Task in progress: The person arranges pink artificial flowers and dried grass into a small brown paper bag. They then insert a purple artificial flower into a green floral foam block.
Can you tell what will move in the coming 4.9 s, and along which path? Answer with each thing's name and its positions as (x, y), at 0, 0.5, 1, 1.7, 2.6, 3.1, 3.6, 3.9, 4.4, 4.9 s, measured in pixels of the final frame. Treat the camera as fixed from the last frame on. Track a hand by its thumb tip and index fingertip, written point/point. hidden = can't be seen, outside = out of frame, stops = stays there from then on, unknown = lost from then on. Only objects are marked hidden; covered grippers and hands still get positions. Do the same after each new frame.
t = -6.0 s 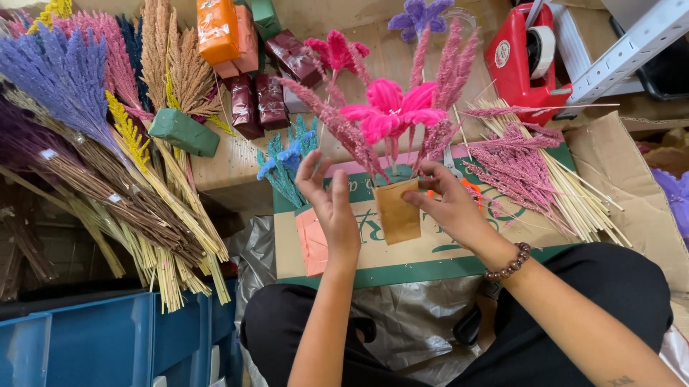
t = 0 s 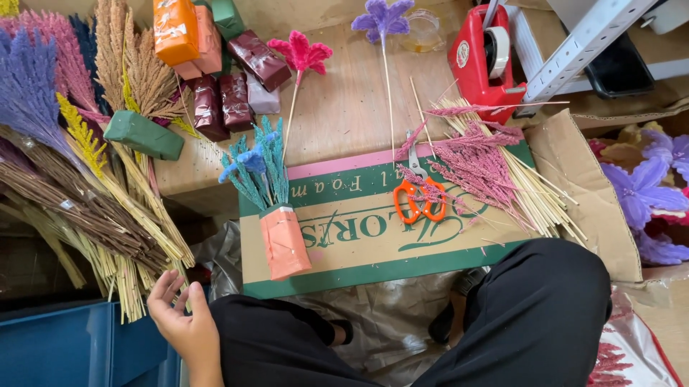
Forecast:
green foam block in maroon wrapper: (208, 108) (208, 108) (208, 108) (208, 108) (207, 105) (174, 110) (350, 195) (321, 198) (307, 197) (317, 197)
purple artificial flower on a stick: (383, 38) (383, 38) (383, 38) (383, 38) (383, 38) (383, 38) (383, 38) (383, 38) (392, 41) (395, 5)
left hand: (190, 284)/(170, 274) (202, 279)/(180, 267) (300, 207)/(257, 188) (299, 230)/(254, 206) (222, 125)/(189, 120) (180, 140)/(171, 138) (347, 229)/(337, 194) (340, 218)/(312, 183) (331, 216)/(298, 182) (340, 217)/(319, 192)

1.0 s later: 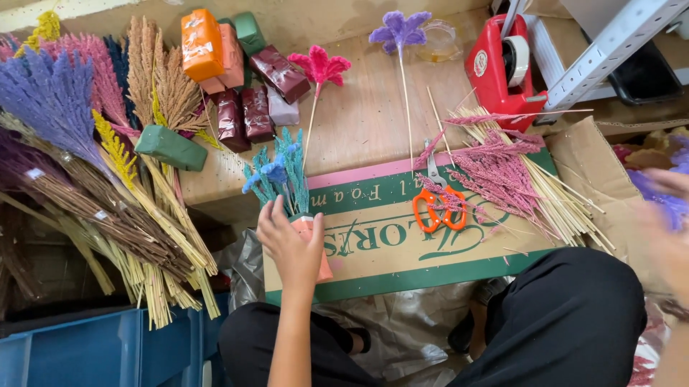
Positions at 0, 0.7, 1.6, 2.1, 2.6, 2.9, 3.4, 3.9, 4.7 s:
blue flower arrangement in salmon wrapper: (293, 210) (290, 217) (287, 223) stops
green foam block in maroon wrapper: (231, 119) (231, 119) (229, 117) (201, 124) (373, 205) (343, 208) (329, 207) (338, 206) (357, 205)
purple artificial flower on a stick: (401, 48) (401, 48) (401, 48) (401, 48) (401, 48) (401, 48) (408, 51) (413, 17) (472, 52)
left hand: (320, 216)/(279, 197) (318, 239)/(275, 215) (243, 136)/(211, 132) (206, 152)/(196, 150) (369, 238)/(358, 203) (361, 227)/(333, 193) (351, 225)/(319, 191) (361, 225)/(339, 201) (370, 222)/(347, 195)
right hand: (649, 192)/(652, 165) (432, 199)/(435, 174) (435, 186)/(435, 164) (432, 180)/(431, 156) (392, 235)/(389, 189) (397, 200)/(391, 167) (410, 124)/(420, 111) (408, 118)/(410, 111) (407, 140)/(409, 132)

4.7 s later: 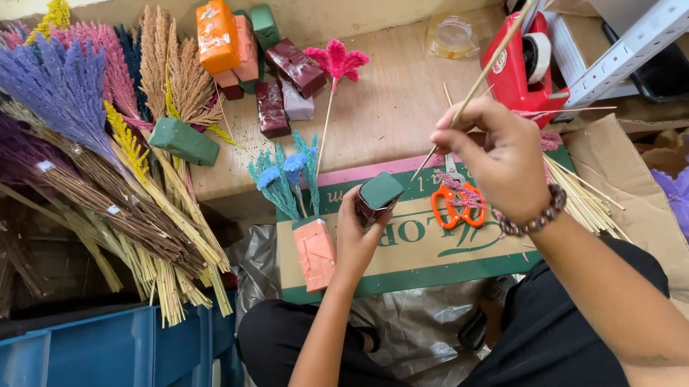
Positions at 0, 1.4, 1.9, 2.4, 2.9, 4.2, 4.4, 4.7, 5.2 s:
green foam block in maroon wrapper: (378, 199) (285, 194) (298, 184) (390, 209) (422, 210) (417, 205) stops
purple artificial flower on a stick: (506, 43) (414, 58) stops
pink artificial flower on a stick: (336, 78) (335, 78) (391, 51) (455, 47) (539, 56) (558, 60) (559, 60) (558, 55) (543, 52)
left hand: (389, 216)/(366, 189) (312, 205)/(266, 182) (326, 199)/(287, 181) (397, 224)/(383, 192) (430, 230)/(412, 193) (424, 224)/(411, 182) stops
right hand: (437, 132)/(439, 123) (331, 139)/(336, 138) (378, 106)/(378, 106) (449, 66)/(439, 60) (494, 105)/(491, 101) (502, 114)/(497, 106) (500, 116)/(494, 106) (494, 118)/(489, 110) (480, 124)/(474, 115)

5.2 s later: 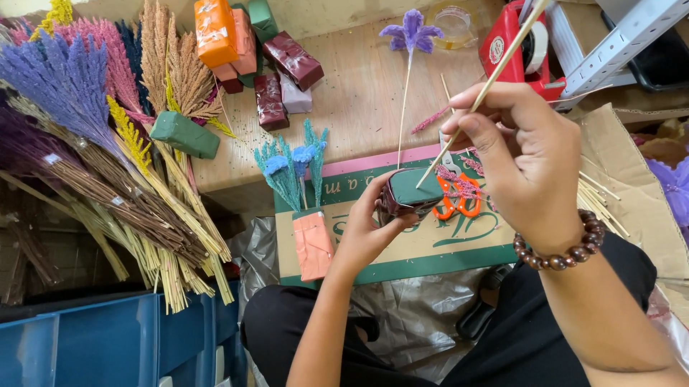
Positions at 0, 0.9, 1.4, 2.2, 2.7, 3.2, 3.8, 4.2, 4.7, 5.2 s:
green foam block in maroon wrapper: (410, 195) (405, 197) (398, 197) (368, 181) (376, 177) (374, 177) (383, 182) (387, 186) (389, 187) (389, 180)
pink artificial flower on a stick: (517, 41) (449, 50) (437, 39) (466, 282) (517, 87) (609, 75) (504, 24) (505, 24) (500, 22) (502, 8)
left hand: (416, 217)/(403, 177) (410, 214)/(398, 176) (405, 213)/(391, 176) (377, 196)/(364, 162) (387, 195)/(365, 163) (379, 193)/(362, 168) (387, 200)/(372, 169) (390, 204)/(376, 162) (389, 207)/(376, 161) (394, 198)/(379, 159)
right hand: (464, 113)/(459, 105) (426, 136)/(418, 133) (412, 152)/(405, 148) (399, 160)/(394, 157) (400, 164)/(391, 161) (433, 142)/(417, 142) (451, 103)/(434, 93) (448, 106)/(431, 94) (444, 109)/(424, 99) (423, 122)/(406, 113)

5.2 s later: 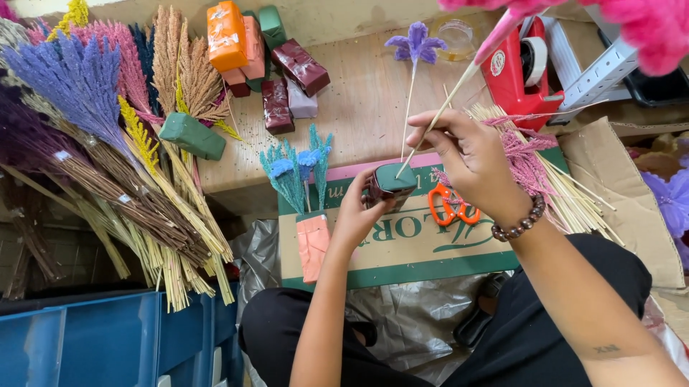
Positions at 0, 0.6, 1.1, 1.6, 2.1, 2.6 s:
green foam block in maroon wrapper: (392, 185) (393, 163) (390, 167) (388, 171) (386, 171) (396, 185)
pink artificial flower on a stick: (506, 24) (532, 85) (533, 93) (483, 104) (461, 108) (456, 56)
left hand: (396, 202)/(383, 165) (398, 180)/(383, 148) (395, 183)/(381, 152) (393, 187)/(380, 153) (394, 189)/(378, 154) (397, 198)/(384, 160)
right hand: (428, 129)/(412, 120) (418, 142)/(409, 143) (418, 143)/(406, 148) (415, 158)/(397, 165) (398, 161)/(389, 162) (410, 143)/(395, 136)

